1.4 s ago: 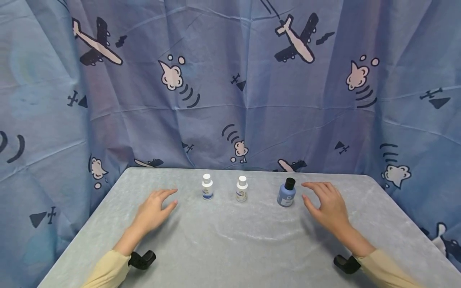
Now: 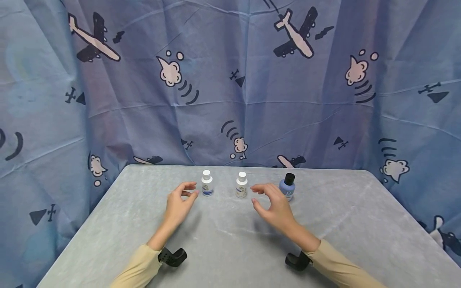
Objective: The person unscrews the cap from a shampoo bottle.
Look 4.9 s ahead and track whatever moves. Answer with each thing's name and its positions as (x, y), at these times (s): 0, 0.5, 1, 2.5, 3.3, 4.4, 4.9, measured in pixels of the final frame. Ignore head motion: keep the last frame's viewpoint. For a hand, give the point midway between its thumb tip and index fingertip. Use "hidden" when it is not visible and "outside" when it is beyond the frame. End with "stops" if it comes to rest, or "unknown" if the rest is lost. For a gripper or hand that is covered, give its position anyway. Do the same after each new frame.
left hand: (205, 186) (207, 182) (210, 181) (216, 182) stops
right hand: (260, 194) (244, 188) (233, 181) (222, 174) (217, 174) (215, 175) (213, 177)

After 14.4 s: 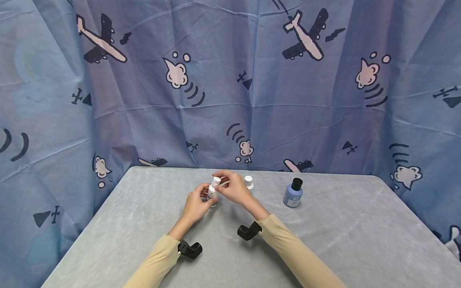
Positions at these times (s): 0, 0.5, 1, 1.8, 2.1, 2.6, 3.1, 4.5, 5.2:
white screw cap: (216, 181) (219, 181) (220, 181) (220, 183) (220, 183) (220, 187) (220, 192) stops
left hand: (223, 192) (224, 192) (221, 190) (219, 187) (219, 186) (217, 186) (215, 186) (210, 189) (230, 194)
right hand: (222, 181) (222, 180) (224, 181) (225, 182) (226, 183) (226, 188) (226, 192) (228, 193) (243, 199)

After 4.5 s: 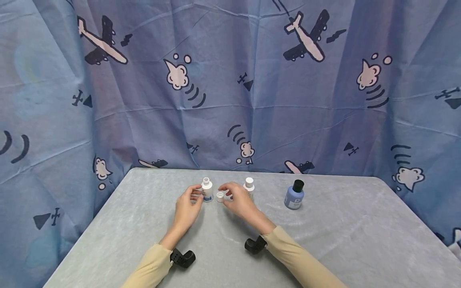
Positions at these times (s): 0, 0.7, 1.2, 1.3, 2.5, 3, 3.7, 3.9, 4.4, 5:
white screw cap: (249, 181) (249, 181) (249, 181) (249, 181) (249, 181) (250, 182) (254, 185) stops
left hand: (210, 190) (231, 196) (243, 201) (243, 201) (254, 190) (256, 191) stops
right hand: (229, 195) (244, 201) (257, 203) (259, 202) (265, 184) (265, 180) (261, 183) stops

